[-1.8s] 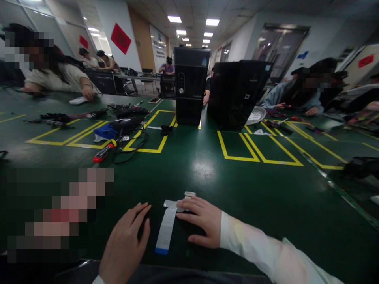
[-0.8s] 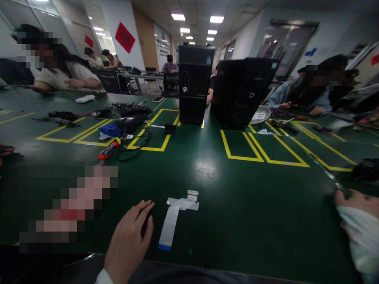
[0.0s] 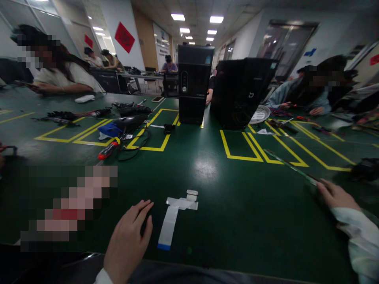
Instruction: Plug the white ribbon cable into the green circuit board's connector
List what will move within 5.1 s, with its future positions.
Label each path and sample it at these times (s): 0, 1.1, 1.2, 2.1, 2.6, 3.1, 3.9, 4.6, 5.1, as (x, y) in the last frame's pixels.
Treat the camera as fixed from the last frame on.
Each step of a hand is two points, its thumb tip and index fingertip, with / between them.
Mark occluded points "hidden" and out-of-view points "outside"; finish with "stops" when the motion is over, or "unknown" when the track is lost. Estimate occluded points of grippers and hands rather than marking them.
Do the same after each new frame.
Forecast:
white ribbon cable with blue end: (171, 214) (171, 214) (171, 214) (171, 214) (176, 208) (182, 207) (186, 203) stops
long green circuit board: (308, 177) (210, 180) (202, 181) (187, 180) stops
left hand: (151, 217)/(152, 203) (151, 217)/(152, 203) (151, 217)/(152, 203) (151, 217)/(152, 203) (177, 220)/(182, 203) (202, 220)/(206, 203) (208, 214)/(208, 198) (207, 212)/(209, 198) (203, 207)/(210, 197)
right hand: (316, 184)/(320, 182) (223, 196)/(215, 183) (213, 199)/(206, 184) (224, 196)/(216, 184) (219, 198)/(213, 186) (214, 200)/(208, 186) (214, 201)/(209, 187) stops

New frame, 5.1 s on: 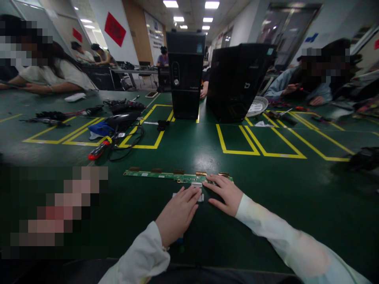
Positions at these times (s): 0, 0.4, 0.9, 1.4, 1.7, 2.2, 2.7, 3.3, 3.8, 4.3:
white ribbon cable with blue end: (181, 201) (180, 201) (180, 208) (180, 208) (180, 207) (181, 207) (204, 205) (263, 188) (304, 183) (319, 181)
long green circuit board: (178, 177) (177, 177) (178, 179) (176, 179) (173, 178) (174, 179) (203, 182) (286, 183) (330, 182) (350, 185)
left hand: (197, 204)/(204, 194) (197, 204)/(203, 192) (173, 218)/(179, 200) (160, 220)/(164, 203) (158, 221)/(163, 205) stops
right hand: (210, 200)/(203, 184) (210, 199)/(204, 183) (210, 198)/(203, 183) (210, 197)/(203, 183) (204, 207)/(195, 190) (206, 210)/(197, 192) (228, 214)/(221, 196) (288, 209)/(283, 194) (334, 215)/(321, 209) (343, 214)/(337, 208)

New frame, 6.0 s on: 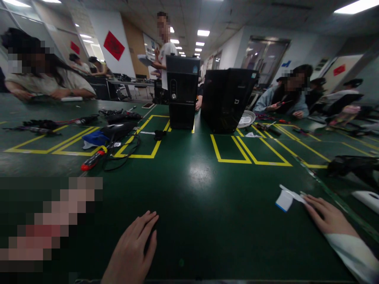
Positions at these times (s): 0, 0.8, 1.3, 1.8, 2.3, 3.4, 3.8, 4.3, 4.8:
white ribbon cable with blue end: (288, 196) (156, 215) (151, 219) stops
long green circuit board: (320, 184) (320, 184) (320, 184) (321, 184) (325, 191) (214, 182) (184, 184) (183, 185) (183, 188)
left hand: (156, 234)/(158, 215) (151, 238)/(155, 216) (157, 241)/(161, 221) (155, 242)/(161, 220) (153, 243)/(159, 221) (153, 241)/(159, 220) (154, 241)/(159, 221) (154, 239)/(159, 219) (173, 234)/(175, 214)
right hand: (307, 205)/(302, 199) (177, 223)/(171, 205) (191, 215)/(185, 195) (325, 194)/(337, 197) (327, 198)/(332, 197) (235, 202)/(228, 186) (206, 204)/(200, 186) (212, 196)/(206, 186) (214, 202)/(207, 190)

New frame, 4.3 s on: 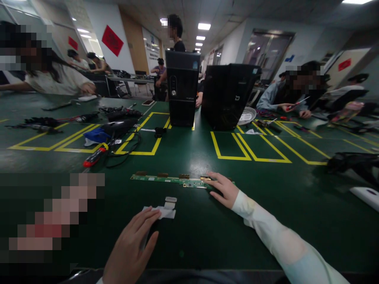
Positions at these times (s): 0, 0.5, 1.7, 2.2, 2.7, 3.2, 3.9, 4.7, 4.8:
white ribbon cable with blue end: (155, 211) (153, 213) (182, 206) stops
left hand: (155, 232)/(160, 213) (174, 228)/(176, 208) (207, 215)/(204, 199) (207, 214)/(204, 197) (206, 214)/(205, 199) (206, 214)/(205, 200) (205, 213)/(204, 197) (202, 211)/(206, 198) (201, 210)/(206, 198)

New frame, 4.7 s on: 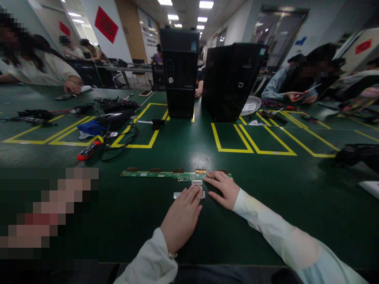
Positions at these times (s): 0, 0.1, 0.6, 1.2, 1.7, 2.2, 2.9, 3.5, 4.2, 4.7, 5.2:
white ribbon cable with blue end: (179, 199) (179, 199) (182, 219) (179, 196) (179, 196) (185, 203) (183, 205) (182, 206) (182, 207) (188, 205) (251, 188)
long green circuit board: (176, 176) (177, 176) (176, 174) (176, 169) (176, 168) (176, 167) (176, 168) (177, 171) (177, 180) (187, 184) (280, 192)
left hand: (199, 206)/(204, 193) (199, 204)/(204, 192) (195, 200)/(203, 190) (205, 210)/(203, 192) (203, 212)/(203, 192) (200, 208)/(204, 190) (199, 203)/(203, 189) (181, 180)/(184, 181) (179, 190)/(184, 189) (155, 222)/(162, 205) (156, 222)/(162, 204)
right hand: (210, 192)/(203, 178) (210, 192)/(203, 178) (210, 194)/(203, 178) (210, 191)/(203, 178) (211, 190)/(203, 178) (212, 192)/(203, 178) (211, 192)/(203, 178) (211, 191)/(203, 177) (203, 200)/(195, 186) (211, 204)/(202, 187) (273, 204)/(271, 188)

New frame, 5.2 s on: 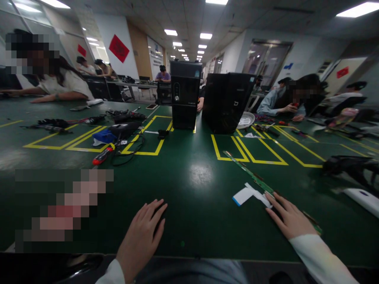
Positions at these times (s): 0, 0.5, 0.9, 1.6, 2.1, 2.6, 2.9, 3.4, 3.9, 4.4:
white ribbon cable with blue end: (248, 193) (274, 186) (292, 182) (289, 186) (217, 191) (170, 209) (172, 209) (169, 212) stops
long green circuit board: (265, 187) (292, 184) (307, 182) (306, 182) (306, 182) (306, 182) (306, 182) (306, 182) (308, 180) (274, 179)

